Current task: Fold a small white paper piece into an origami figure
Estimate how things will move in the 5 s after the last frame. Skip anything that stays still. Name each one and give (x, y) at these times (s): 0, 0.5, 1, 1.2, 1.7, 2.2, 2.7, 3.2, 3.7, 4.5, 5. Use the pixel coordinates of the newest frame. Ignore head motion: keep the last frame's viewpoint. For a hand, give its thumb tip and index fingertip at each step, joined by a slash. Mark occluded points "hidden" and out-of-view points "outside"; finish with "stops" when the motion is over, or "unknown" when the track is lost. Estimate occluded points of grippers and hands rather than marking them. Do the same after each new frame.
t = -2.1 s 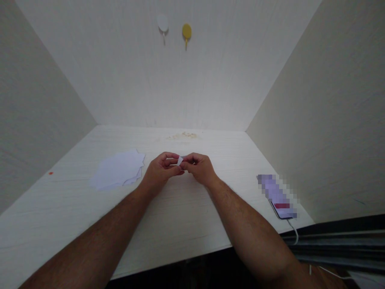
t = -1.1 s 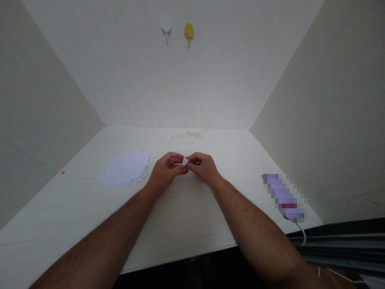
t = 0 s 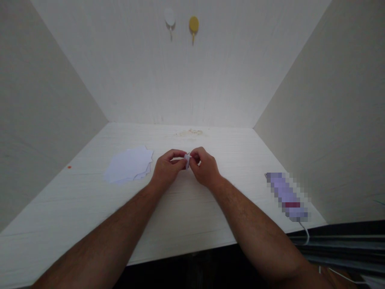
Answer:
left hand: (189, 160)/(186, 156) (187, 158)/(185, 154) (188, 159)/(185, 154) (192, 163)/(186, 154) (194, 167)/(190, 155) (194, 165)/(190, 156) (192, 162)/(188, 156) (191, 161)/(189, 154) (189, 159)/(189, 152) (191, 162)/(190, 153) (190, 164)/(192, 154)

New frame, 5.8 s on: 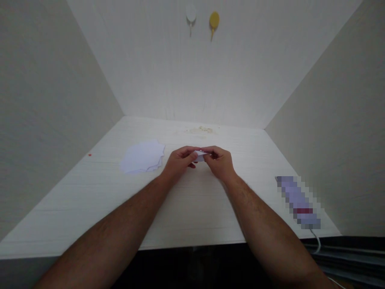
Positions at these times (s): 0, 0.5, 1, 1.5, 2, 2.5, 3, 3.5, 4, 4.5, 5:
small folded white paper: (200, 156) (199, 156) (198, 157) (199, 157) (197, 154) (198, 156) (198, 157) (197, 155) (193, 155) stops
right hand: (205, 156)/(201, 151) (203, 155)/(201, 154) (204, 155)/(201, 153) (207, 153)/(201, 149) (199, 154)/(201, 154) (201, 155)/(201, 156) (202, 155)/(203, 157) (198, 158)/(201, 157) (200, 155)/(200, 153) (198, 156)/(197, 155) (193, 160)/(197, 156)

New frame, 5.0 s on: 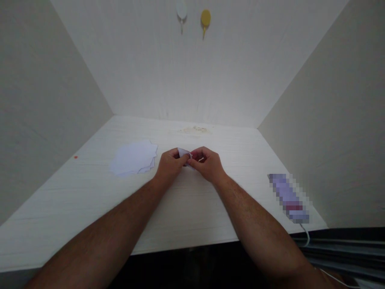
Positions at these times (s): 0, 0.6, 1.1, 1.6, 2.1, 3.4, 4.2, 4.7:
small folded white paper: (185, 154) (186, 153) (190, 154) (190, 155) (189, 157) (189, 157) (189, 157) (192, 151)
left hand: (189, 156)/(190, 155) (191, 155)/(191, 151) (190, 154)/(188, 150) (190, 153)/(187, 151) (188, 151)/(185, 151) (185, 151)/(186, 150) (184, 149)/(184, 144) (191, 154)/(191, 154)
right hand: (187, 161)/(191, 157) (190, 158)/(193, 154) (191, 160)/(193, 151) (192, 154)/(194, 155) (191, 154)/(194, 155) (192, 156)/(196, 160) stops

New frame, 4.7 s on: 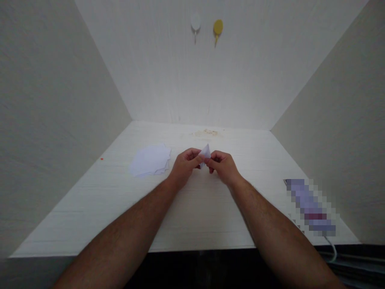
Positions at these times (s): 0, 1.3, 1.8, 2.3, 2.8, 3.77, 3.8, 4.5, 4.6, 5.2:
left hand: (205, 156)/(204, 156) (206, 157)/(203, 164) (207, 157)/(203, 164) (206, 158)/(201, 164) (207, 158)/(200, 164) (204, 159)/(199, 164) (204, 159)/(199, 164) (208, 157)/(205, 161) stops
right hand: (204, 160)/(210, 164) (205, 159)/(209, 162) (206, 158)/(210, 161) (205, 158)/(209, 160) (206, 157)/(211, 160) (211, 153)/(213, 158) (211, 153)/(213, 158) (209, 154)/(212, 157) stops

